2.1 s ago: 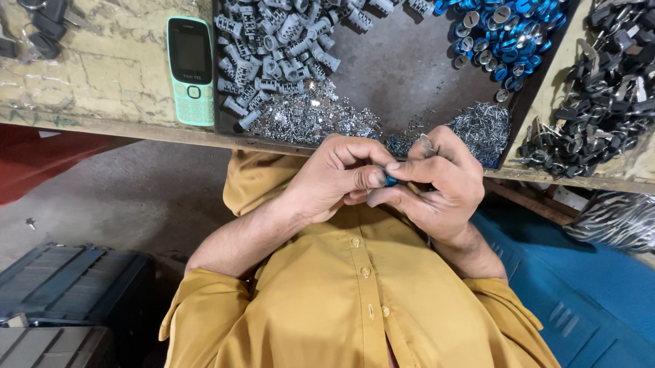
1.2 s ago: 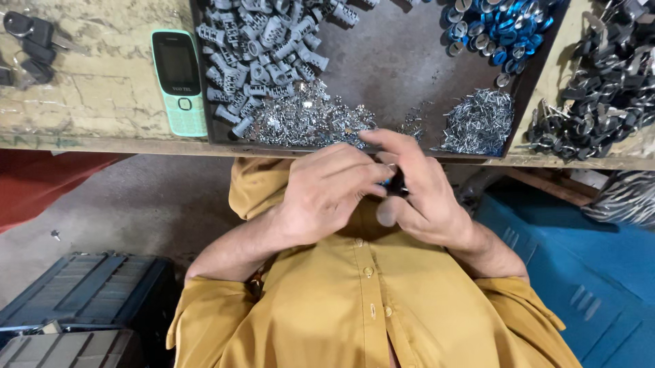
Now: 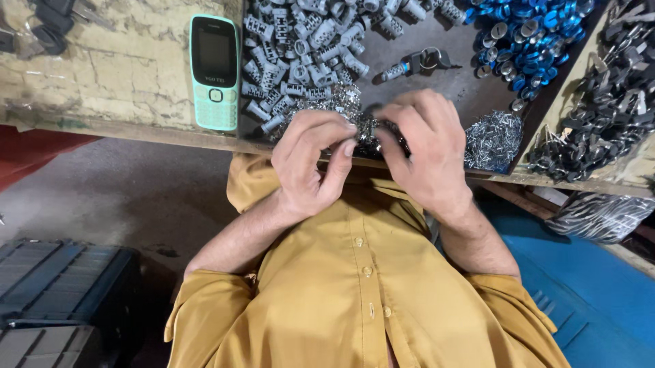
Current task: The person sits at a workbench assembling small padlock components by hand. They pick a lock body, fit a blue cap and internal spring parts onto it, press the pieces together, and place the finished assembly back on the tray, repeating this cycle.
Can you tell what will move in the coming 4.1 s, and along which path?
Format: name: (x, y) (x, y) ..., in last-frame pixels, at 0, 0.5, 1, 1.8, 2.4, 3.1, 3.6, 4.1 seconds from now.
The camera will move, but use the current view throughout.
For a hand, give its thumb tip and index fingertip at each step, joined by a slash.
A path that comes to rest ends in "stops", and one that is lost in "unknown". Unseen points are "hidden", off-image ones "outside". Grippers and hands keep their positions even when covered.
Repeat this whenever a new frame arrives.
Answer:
tiny metal lock plate: hidden hidden (375, 155) (384, 191) (374, 167) (402, 166) (419, 168) (417, 165)
left hand: (353, 139)/(346, 128) (339, 142)/(335, 135) (369, 166)/(359, 151) (377, 189)/(378, 188) (371, 167)/(367, 167) (396, 168)/(391, 168) (409, 169)/(406, 167) (413, 164)/(408, 165)
right hand: (380, 131)/(380, 114) (388, 135)/(390, 128) (389, 151)/(389, 143) (380, 193)/(393, 184) (459, 111)/(458, 97) (440, 154)/(449, 151) (420, 164)/(434, 164) (426, 163)/(431, 156)

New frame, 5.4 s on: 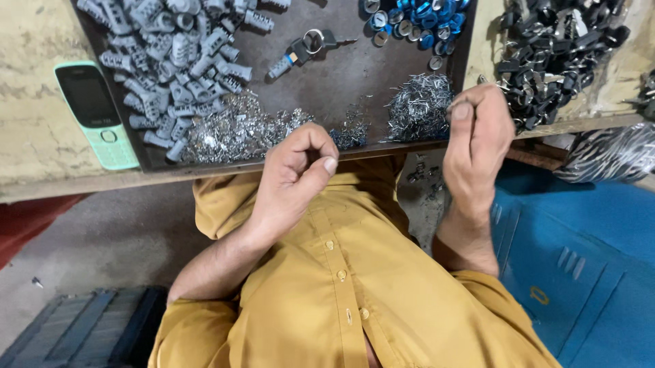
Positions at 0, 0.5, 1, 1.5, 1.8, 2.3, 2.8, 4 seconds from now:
tiny metal lock plate: (336, 160) (352, 154) (356, 150) (375, 146) (395, 144) (425, 139) (427, 135) (308, 125)
left hand: (332, 160)/(327, 166) (342, 151)/(342, 156) (347, 151)/(347, 153) (368, 146)/(366, 149) (392, 142)/(388, 146) (423, 139)/(417, 142) (425, 133)/(418, 136) (306, 128)/(300, 134)
right hand: (458, 99)/(454, 108) (354, 157)/(367, 150) (361, 151)/(372, 147) (377, 149)/(389, 146) (395, 147)/(406, 145) (419, 143)/(436, 139) (424, 141)/(442, 137) (320, 53)/(318, 34)

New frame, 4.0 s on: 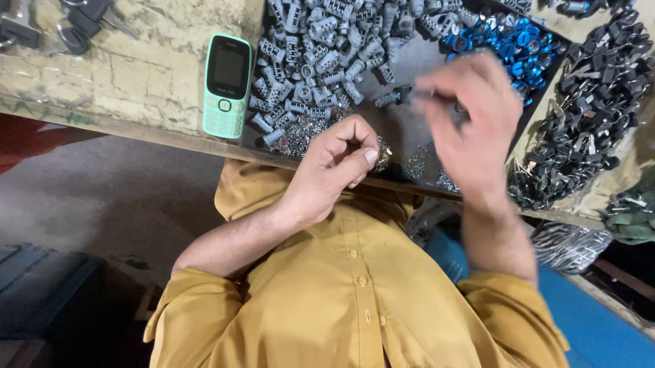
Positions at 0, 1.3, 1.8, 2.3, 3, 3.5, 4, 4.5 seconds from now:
grey lock cylinder with blue cap: (388, 99) (388, 99) (388, 99) (388, 99) (388, 99) (388, 99) (388, 99) (441, 114)
black-headed keys on a ring: (408, 93) (408, 93) (408, 93) (408, 93) (408, 93) (408, 93) (408, 93) (427, 139)
grey slotted lock cylinder: hidden (394, 183) (388, 174) (387, 173) (385, 170) (384, 182) (365, 166) (361, 157)
blue lock cap: hidden hidden hidden hidden (401, 168) (392, 182) (376, 166) (372, 156)
tiny metal lock plate: (378, 152) (387, 180) hidden hidden hidden hidden hidden hidden
left hand: (375, 154)/(368, 157) (386, 182)/(368, 179) (382, 187)/(388, 173) (373, 166)/(371, 165) (386, 186)/(386, 179) (383, 184)/(383, 178) (374, 172)/(372, 160) (368, 159)/(373, 152)
right hand: (409, 100)/(421, 87) (398, 179)/(398, 167) (388, 180)/(398, 164) (471, 106)/(474, 96) (409, 175)/(406, 161) (390, 193)/(395, 173) (380, 181)/(402, 146) (418, 141)/(433, 130)

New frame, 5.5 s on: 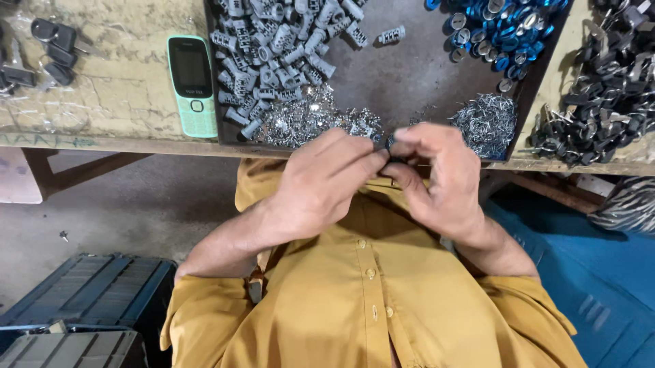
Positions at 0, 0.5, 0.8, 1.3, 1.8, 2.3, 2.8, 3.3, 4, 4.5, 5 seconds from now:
grey slotted lock cylinder: (379, 151) (358, 154) (354, 153) (351, 158) (375, 177) (377, 174) (364, 159) (363, 174) (372, 181) (367, 173) (363, 164)
blue lock cap: (387, 146) (372, 151) (365, 152) (363, 161) (384, 180) (387, 177) (374, 164) (375, 174) (379, 181) (377, 173) (374, 163)
black-headed keys on a ring: (401, 156) (389, 150) (381, 147) (414, 177) (434, 158) (425, 152) (414, 170) (409, 181) (395, 185) (389, 180) (384, 169)
left hand: (365, 174)/(383, 154) (371, 160)/(368, 139) (370, 163)/(363, 138) (348, 165)/(369, 149) (370, 173)/(386, 169) (372, 170)/(386, 168) (363, 162)/(376, 158) (375, 177)/(372, 163) (375, 188)/(377, 168) (361, 172)/(371, 157) (367, 169)/(367, 155)
right hand: (391, 161)/(407, 136) (393, 148)/(385, 119) (380, 146)/(366, 112) (386, 176)/(382, 145) (368, 195)/(385, 162) (367, 200)/(392, 164) (386, 184)/(397, 144) (404, 181)/(397, 159) (356, 225)/(369, 131) (355, 194)/(365, 130) (349, 201)/(364, 109)

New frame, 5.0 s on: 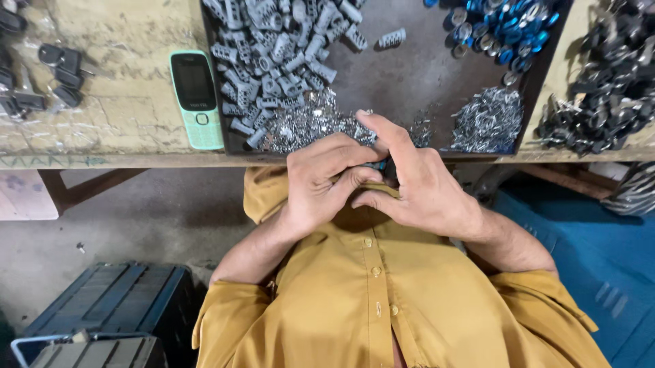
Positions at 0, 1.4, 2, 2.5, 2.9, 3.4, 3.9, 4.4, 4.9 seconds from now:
grey slotted lock cylinder: (369, 166) (363, 145) (365, 154) (351, 145) (380, 186) hidden hidden hidden hidden
blue lock cap: (381, 165) (379, 140) (377, 151) (365, 143) hidden hidden hidden hidden hidden
black-headed keys on a ring: (391, 170) (400, 138) (399, 147) (391, 145) (404, 170) hidden hidden hidden hidden
left hand: (374, 170)/(374, 156) (367, 149)/(359, 141) (355, 153)/(368, 136) (363, 150)/(358, 133) (351, 152)/(312, 107) (329, 125)/(319, 120) (326, 126)/(325, 122) (306, 125)/(308, 121) (309, 123)/(311, 120)
right hand: (358, 203)/(368, 110) (386, 150)/(383, 129) (389, 155)/(380, 140) (384, 156)/(389, 128) (399, 172)/(382, 153) (406, 103)/(417, 72) (428, 128)/(438, 113) stops

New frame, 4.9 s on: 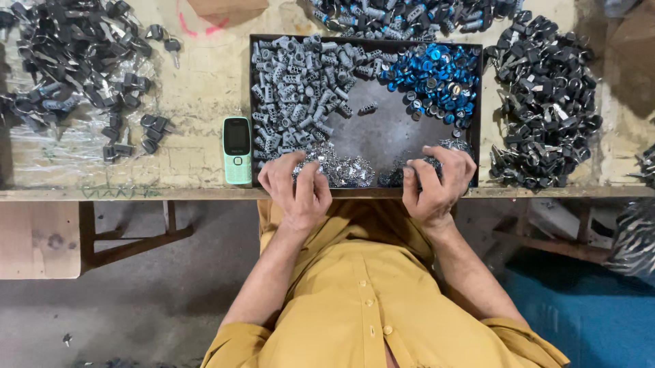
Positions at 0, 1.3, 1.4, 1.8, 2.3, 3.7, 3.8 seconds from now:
tiny metal lock plate: hidden hidden hidden (337, 169) (359, 195) (366, 175) (366, 175)
left hand: (313, 166)/(314, 161) (301, 173)/(295, 166) (305, 175)/(299, 168) (328, 178)/(321, 168) (355, 194)/(358, 195) (363, 177)/(358, 178) (362, 176)/(357, 177)
right hand: (406, 166)/(414, 162) (339, 172)/(334, 164) (343, 169)/(339, 162) (353, 172)/(344, 163) (359, 204)/(363, 188) (419, 133)/(421, 126) (420, 134)/(420, 127)

